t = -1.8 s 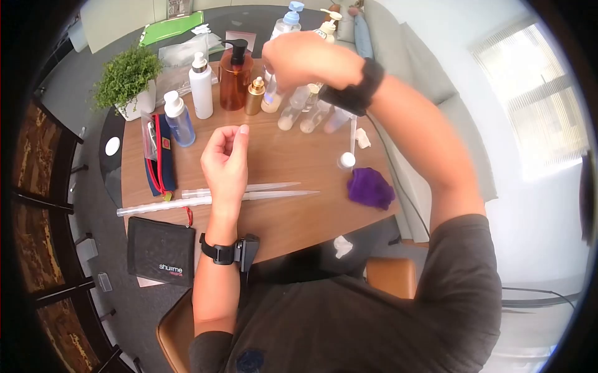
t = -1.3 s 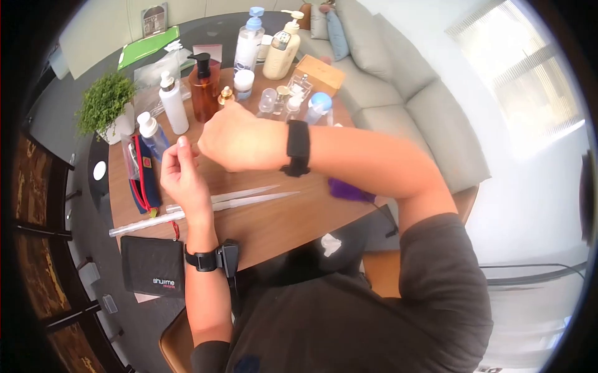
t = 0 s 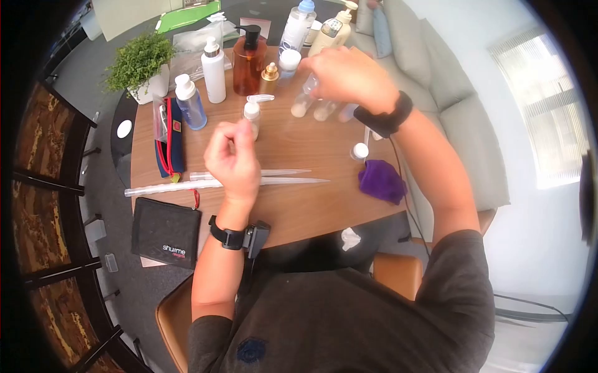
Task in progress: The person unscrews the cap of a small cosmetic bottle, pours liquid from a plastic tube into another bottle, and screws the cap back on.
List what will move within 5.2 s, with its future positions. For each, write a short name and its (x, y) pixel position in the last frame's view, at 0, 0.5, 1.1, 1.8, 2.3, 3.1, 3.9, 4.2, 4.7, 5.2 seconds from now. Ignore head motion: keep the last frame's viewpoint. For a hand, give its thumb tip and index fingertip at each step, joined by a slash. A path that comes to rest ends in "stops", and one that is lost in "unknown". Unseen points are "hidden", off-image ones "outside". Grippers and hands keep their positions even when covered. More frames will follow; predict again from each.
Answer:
clear open-neck bottle: (304, 98) (304, 98) (304, 98) (309, 97) (312, 111) (309, 112) (301, 104) stops
clear bottle with white spray top: (324, 110) (324, 110) (324, 110) (324, 110) (324, 110) (324, 110) (353, 100) (346, 101) (353, 129) (355, 152)
clear plastic overcap: hidden hidden hidden hidden (398, 137) (358, 131) stops
left hand: (243, 122)/(247, 134) (313, 142)/(302, 130) (308, 112)/(288, 87) (310, 107)/(296, 92) (312, 123)/(299, 106) (311, 123)/(297, 106) (305, 118)/(294, 99) (308, 129)/(289, 101) (333, 153)/(320, 124) (343, 165)/(340, 145)
right hand: (313, 91)/(308, 72) (327, 89)/(317, 81) (349, 138)/(349, 133) (341, 162)/(339, 158) (400, 126)/(389, 123) (359, 140)/(365, 135) (346, 90)/(344, 77) (344, 93)/(340, 84) (356, 122)/(357, 111) (369, 155)/(363, 140)

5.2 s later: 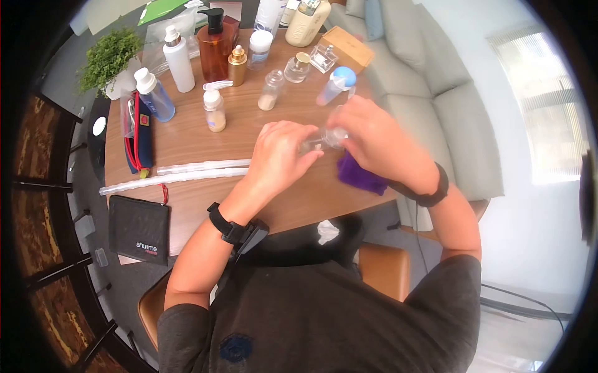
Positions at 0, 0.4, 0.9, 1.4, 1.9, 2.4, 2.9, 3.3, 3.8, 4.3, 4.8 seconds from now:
clear bottle with white spray top: (320, 141) (320, 141) (313, 140) (310, 138) (304, 139) (305, 127) (283, 117) (269, 112) (268, 110) (261, 109) (262, 107)
small clear funnel: (340, 82) (340, 82) (340, 82) (340, 82) (340, 82) (340, 82) (340, 82) (341, 82) (340, 82) (343, 81) (325, 71)
left hand: (316, 154)/(312, 131) (311, 152)/(312, 128) (308, 149)/(307, 128) (306, 146)/(304, 124) (307, 146)/(305, 123) (300, 140)/(295, 117) (285, 129)/(275, 109) (277, 123)/(264, 104) (274, 120)/(260, 102) (270, 118)/(255, 101) (271, 120)/(253, 101)
right hand: (343, 143)/(335, 126) (339, 145)/(344, 131) (338, 139)/(327, 126) (332, 134)/(317, 120) (326, 137)/(317, 121) (347, 130)/(331, 104) (360, 83)/(364, 73) (337, 91)/(349, 70) (334, 91)/(343, 75) (337, 87)/(343, 76) (324, 79)/(325, 60)

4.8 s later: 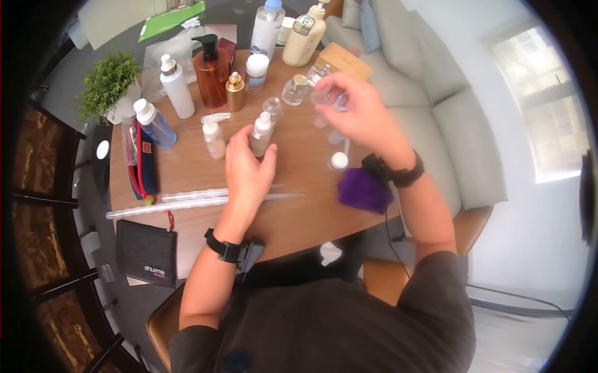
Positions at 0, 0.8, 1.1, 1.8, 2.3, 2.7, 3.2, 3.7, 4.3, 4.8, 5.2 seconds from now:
small clear funnel: (321, 96) (299, 143) (302, 149) (299, 149) (282, 88) (273, 98) stops
frosted plastic tube: (323, 118) (323, 118) (323, 118) (323, 118) (323, 118) (323, 118) (323, 118) (328, 114) (334, 145) (318, 183) (318, 187)
left hand: (271, 147)/(252, 128) (293, 159)/(289, 147) (292, 161)/(290, 160) (290, 162)/(283, 158) (262, 163)/(252, 157) (261, 164)/(251, 156) (264, 166)/(256, 160) (283, 177)/(275, 169) (314, 177)/(302, 152) (314, 194)/(310, 175) (315, 197)/(312, 178)
right hand: (320, 106)/(321, 86) (302, 154)/(302, 149) (304, 165)/(304, 152) (312, 151)/(313, 148) (295, 84)/(293, 93) (285, 95)/(283, 102) (323, 81)/(322, 91) (327, 117)/(332, 100) (341, 152)/(330, 118) (328, 188)/(341, 174) (333, 195)/(335, 171)

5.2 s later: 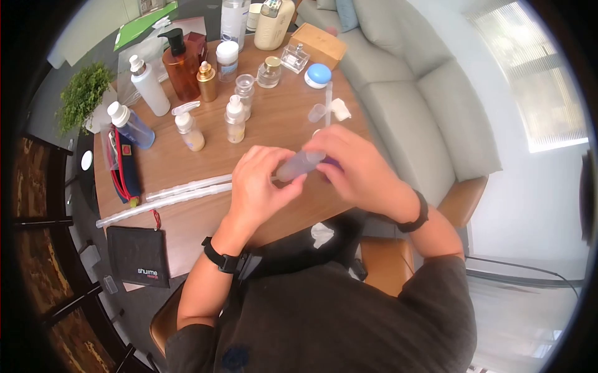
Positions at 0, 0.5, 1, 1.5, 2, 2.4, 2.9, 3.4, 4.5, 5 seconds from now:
frosted plastic tube: (298, 165) (287, 161) (285, 159) (285, 158) (286, 158) (284, 155) (283, 152) (279, 147) (280, 80) (277, 74)
small translucent tube cap: (319, 156) (310, 149) (307, 146) (308, 144) (303, 121) (287, 131) (289, 133) stops
left hand: (296, 177)/(291, 157) (290, 170)/(283, 153) (288, 169)/(280, 150) (286, 169)/(279, 151) (286, 169)/(278, 151) (284, 168)/(275, 147) (285, 166)/(275, 144) (282, 161)/(271, 141) (295, 151)/(290, 132) (299, 158)/(294, 140)
right hand: (313, 172)/(312, 145) (313, 155)/(300, 138) (317, 150)/(290, 139) (311, 154)/(294, 137) (308, 126)/(294, 113) (291, 133)/(280, 123) (286, 143)/(279, 128) (300, 147)/(291, 121) (294, 95)/(290, 73) (296, 83)/(284, 62)

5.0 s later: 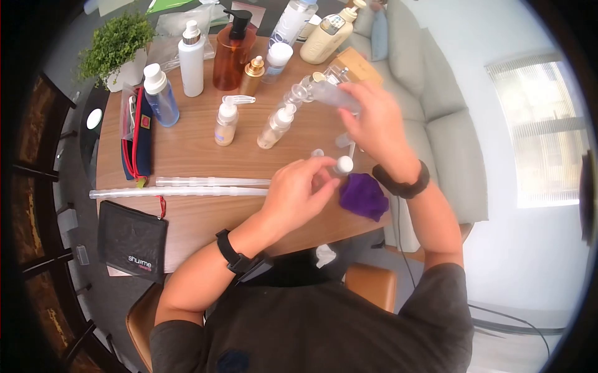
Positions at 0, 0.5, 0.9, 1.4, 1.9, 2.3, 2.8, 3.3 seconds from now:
left hand: (332, 182)/(331, 164) (331, 182)/(331, 163) (331, 181)/(330, 162) (330, 181)/(329, 161) (329, 177)/(323, 176) (329, 176)/(322, 174) (330, 176)/(323, 170) (329, 176)/(323, 169)
right hand: (345, 109)/(342, 86) (347, 107)/(341, 84) (347, 107)/(340, 84) (347, 107)/(341, 84) (347, 105)/(339, 82) (349, 105)/(340, 82) (350, 102)/(339, 82) (347, 96)/(336, 76)

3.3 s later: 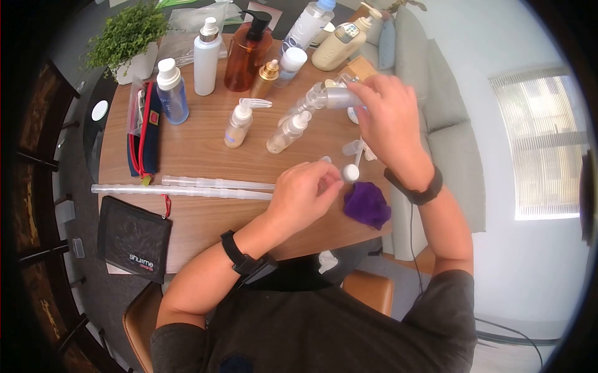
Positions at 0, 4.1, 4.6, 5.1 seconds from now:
frosted plastic tube: (343, 98) (326, 90) stops
right hand: (361, 106)/(351, 87) (348, 88)/(337, 75) stops

